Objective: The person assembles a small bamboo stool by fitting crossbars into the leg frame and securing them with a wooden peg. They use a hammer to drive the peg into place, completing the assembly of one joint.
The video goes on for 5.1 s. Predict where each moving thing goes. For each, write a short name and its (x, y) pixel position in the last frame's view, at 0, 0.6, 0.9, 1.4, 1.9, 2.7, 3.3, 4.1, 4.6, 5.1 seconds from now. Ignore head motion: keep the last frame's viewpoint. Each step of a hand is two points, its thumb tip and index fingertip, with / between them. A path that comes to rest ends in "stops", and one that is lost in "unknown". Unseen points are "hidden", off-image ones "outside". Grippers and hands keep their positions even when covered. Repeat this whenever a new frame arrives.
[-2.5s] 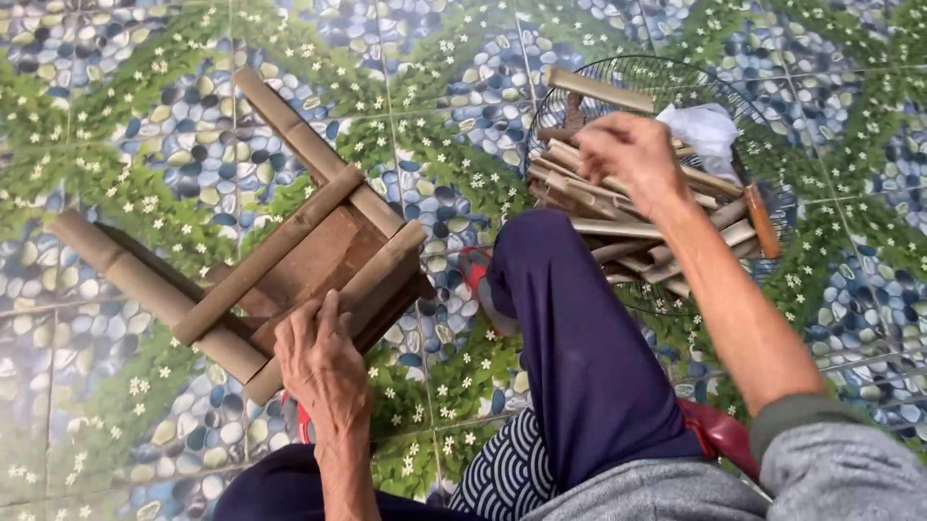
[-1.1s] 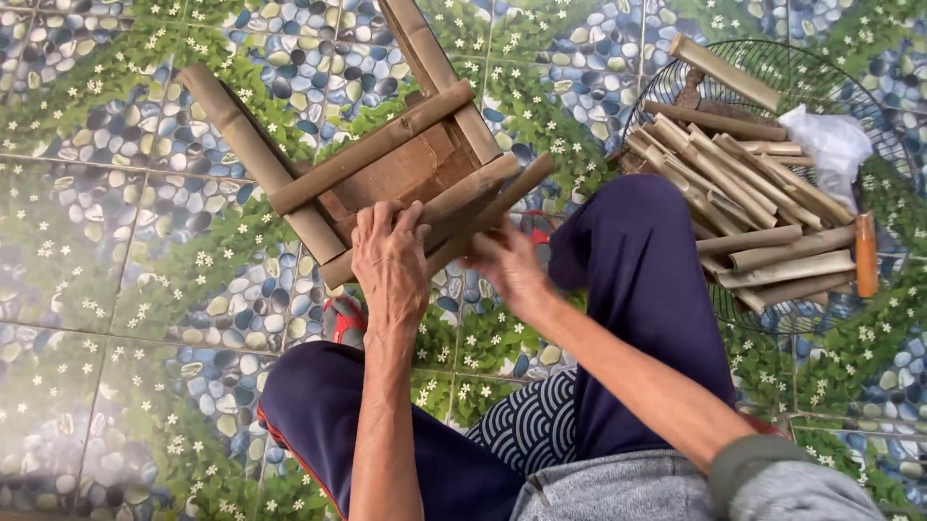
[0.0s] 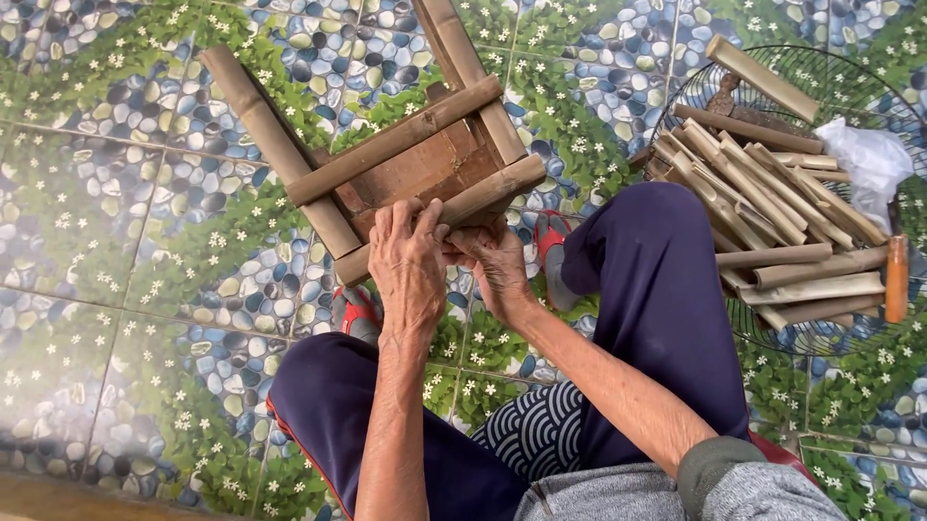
brown bamboo crossbar: (440, 219) (434, 261) (435, 261) (435, 261) (435, 262) (439, 239) (438, 238) (431, 228) (445, 228) (442, 227)
narrow split bamboo strip: (485, 220) hidden hidden hidden hidden hidden hidden (780, 163) (790, 176) (790, 176)
left hand: (448, 226)/(440, 207) (441, 267)/(436, 241) (444, 269)/(438, 243) (443, 271)/(438, 244) (444, 268)/(438, 241) (449, 238)/(441, 223) (445, 239)/(438, 220) (441, 237)/(435, 213) stops
right hand: (454, 234)/(464, 222) (456, 272)/(460, 248) (460, 273)/(465, 254) (458, 274)/(464, 252) (459, 272)/(464, 249) (453, 245)/(465, 233) (453, 241)/(466, 232) (677, 159)/(676, 115) (525, 188)/(518, 165) (526, 189)/(519, 167)

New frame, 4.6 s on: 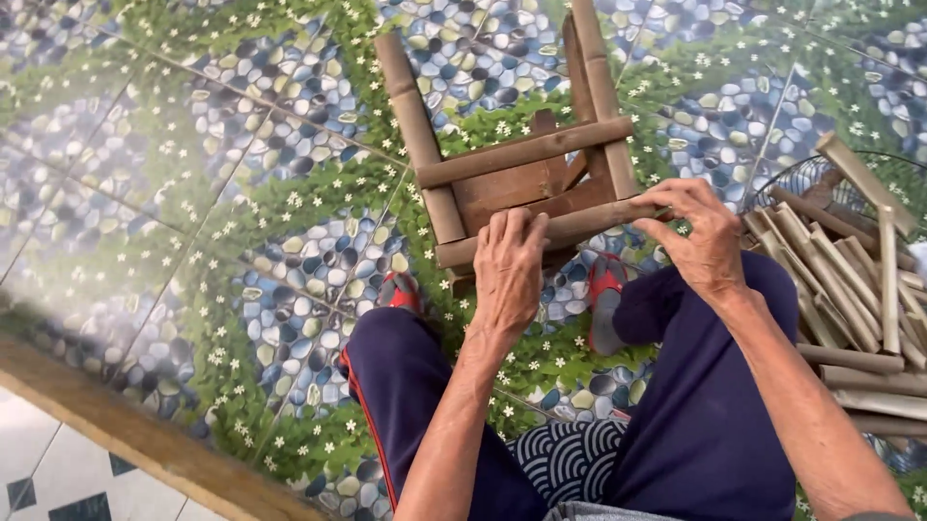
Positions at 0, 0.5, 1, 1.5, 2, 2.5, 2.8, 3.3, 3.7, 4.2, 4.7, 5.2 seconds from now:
white plastic bag: outside outside outside outside outside outside outside outside (898, 299) outside (868, 255) (799, 221)
brown bamboo crossbar: (547, 232) (544, 230) (549, 224) (539, 226) (536, 228) (534, 241) (527, 244) (526, 237) (514, 243) (519, 239) stops
left hand: (547, 240)/(545, 220) (548, 240)/(542, 217) (550, 238)/(547, 213) (549, 236)/(544, 211) (545, 238)/(543, 215) (573, 241)/(582, 213) (573, 242)/(603, 217) (542, 253)/(573, 226) (520, 253)/(538, 235) (531, 252)/(561, 229) (541, 251)/(572, 228) (539, 247)/(571, 220)
right hand: (634, 217)/(636, 194) (634, 218)/(636, 196) (636, 232)/(642, 200) (630, 213)/(643, 184) (629, 213)/(642, 186) (623, 226)/(637, 200) (610, 235)/(626, 208) (864, 274)/(907, 268) (924, 336)/outside outside (911, 288)/(904, 275) (770, 251)/(767, 261)

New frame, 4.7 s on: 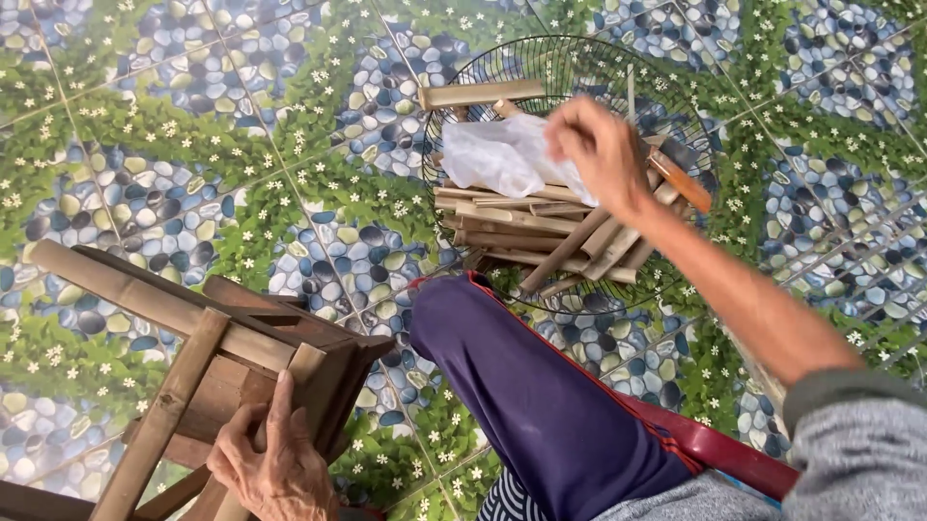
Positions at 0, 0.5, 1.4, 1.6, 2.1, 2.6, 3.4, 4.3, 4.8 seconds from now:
white plastic bag: (507, 155) (476, 115) (492, 89) (509, 74) (487, 77) (503, 78) (512, 121) (494, 168) (494, 168)
brown bamboo crossbar: (261, 449) (246, 456) (267, 454) (263, 437) (242, 437) (232, 451) (231, 442) (245, 452) (237, 456)
small thin nail: hidden hidden hidden hidden hidden hidden hidden (346, 321) (282, 331)
left hand: (297, 413)/(290, 379) (286, 422)/(275, 385) (306, 395)/(297, 358) (302, 390)/(287, 348) (268, 385)/(263, 341) (272, 387)/(267, 343) (291, 368)/(260, 341) (292, 368)/(273, 346) (279, 381)/(266, 354)
right hand: (564, 135)/(549, 133) (489, 146)/(497, 153) (522, 118)/(518, 118) (498, 98)/(503, 95) (484, 47)/(488, 50) (577, 23)/(574, 33) (548, 120)/(540, 111) (329, 287)/(327, 280) (285, 328)/(288, 317)

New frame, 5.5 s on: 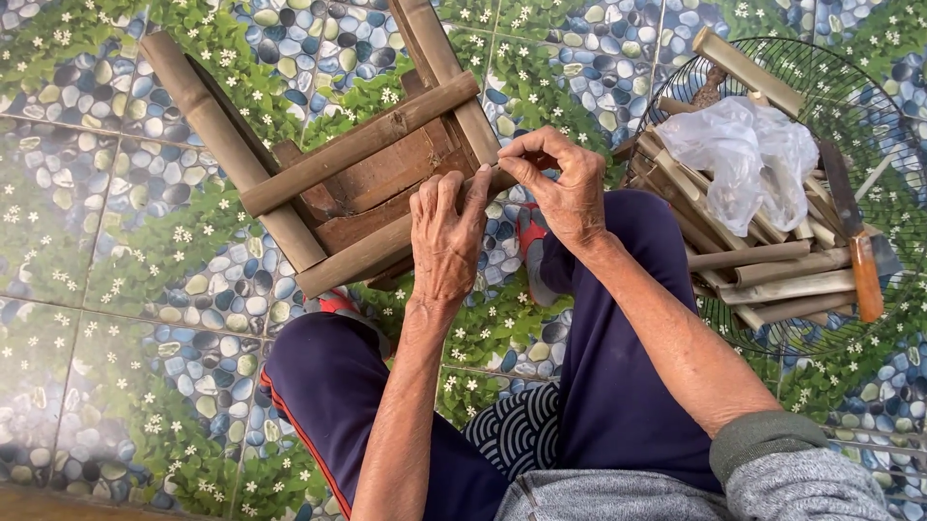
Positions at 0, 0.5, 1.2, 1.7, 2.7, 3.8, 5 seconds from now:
white plastic bag: (742, 156) (742, 156) (742, 156) (742, 156) (742, 156) (742, 156) (724, 181)
left hand: (473, 197)/(489, 167) (471, 196)/(488, 168) (498, 180)/(493, 174) (509, 186)/(494, 172) (507, 188)/(495, 177) (491, 190)/(488, 181) (478, 202)/(478, 198)
right hand: (500, 155)/(505, 151) (501, 158)/(505, 157) (499, 169)/(502, 168) (517, 159)/(518, 154) (505, 167)/(510, 167) (505, 167)/(504, 171) (677, 192)/(693, 158)

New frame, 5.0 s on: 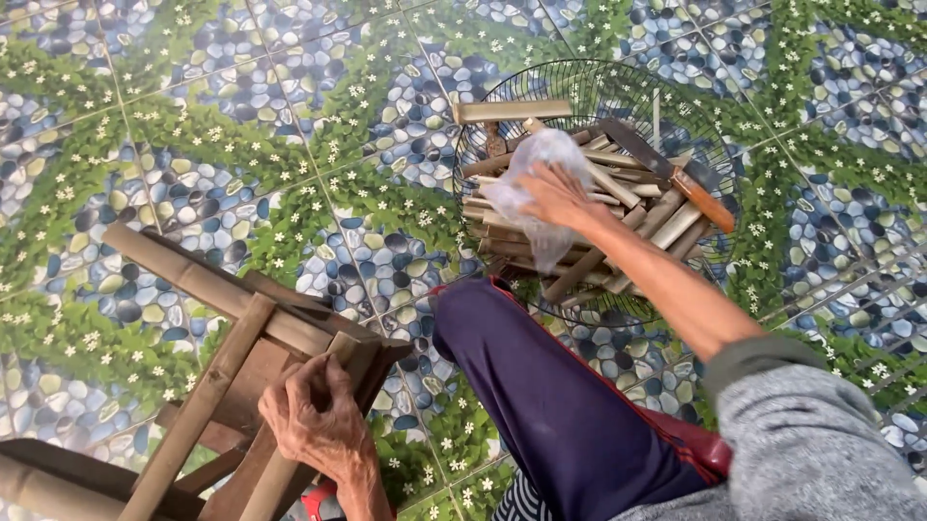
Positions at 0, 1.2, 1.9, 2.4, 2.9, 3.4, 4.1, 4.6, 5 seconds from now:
claw hammer with wooden handle: (504, 161) (522, 157) (553, 130) (573, 109) (570, 116) (570, 107) (473, 219) (410, 320) (401, 316)
white plastic bag: (542, 191) (554, 213) stops
brown bamboo crossbar: (294, 441) (293, 432) (285, 430) (278, 443) (284, 440) (282, 437) (273, 437) (284, 421) (287, 420)
left hand: (332, 362)/(326, 363) (336, 388)/(327, 385) (336, 362)/(326, 350) (332, 350)/(324, 345) (333, 362)/(325, 360) (329, 365)/(321, 362) (329, 342)/(318, 337) (320, 335)/(315, 338) (312, 335)/(308, 337)
right hand: (522, 209)/(517, 173) (534, 149)/(530, 133) (553, 144)/(542, 124) (552, 125)/(560, 102) (540, 122)/(545, 97) (521, 103)/(523, 87) (408, 180)/(391, 165) (337, 310)/(351, 287) (338, 304)/(349, 274)

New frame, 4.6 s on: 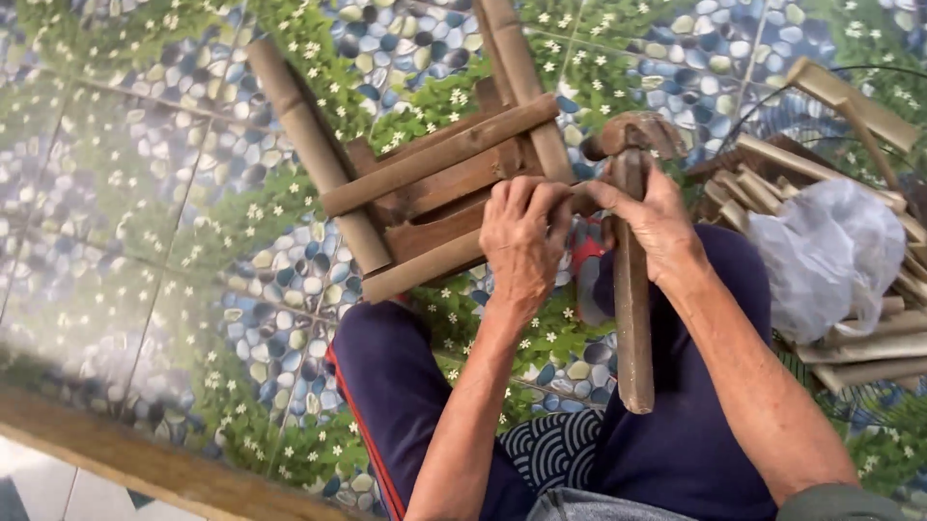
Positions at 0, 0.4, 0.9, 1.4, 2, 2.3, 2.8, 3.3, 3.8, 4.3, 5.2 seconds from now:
claw hammer with wooden handle: (632, 246) (622, 237) (622, 233) (613, 249) (612, 247) (621, 244) (678, 288) (696, 274) (701, 275) (642, 255) (682, 282)
right hand: (585, 191)/(604, 181) (586, 186)/(612, 169) (595, 182)/(621, 165) (587, 187)/(610, 175) (581, 191)/(603, 177) (587, 185)/(600, 177) (596, 217)/(602, 226) (614, 216)/(605, 169) (622, 210)/(613, 165) (582, 195)/(603, 181) (614, 203)/(627, 241)

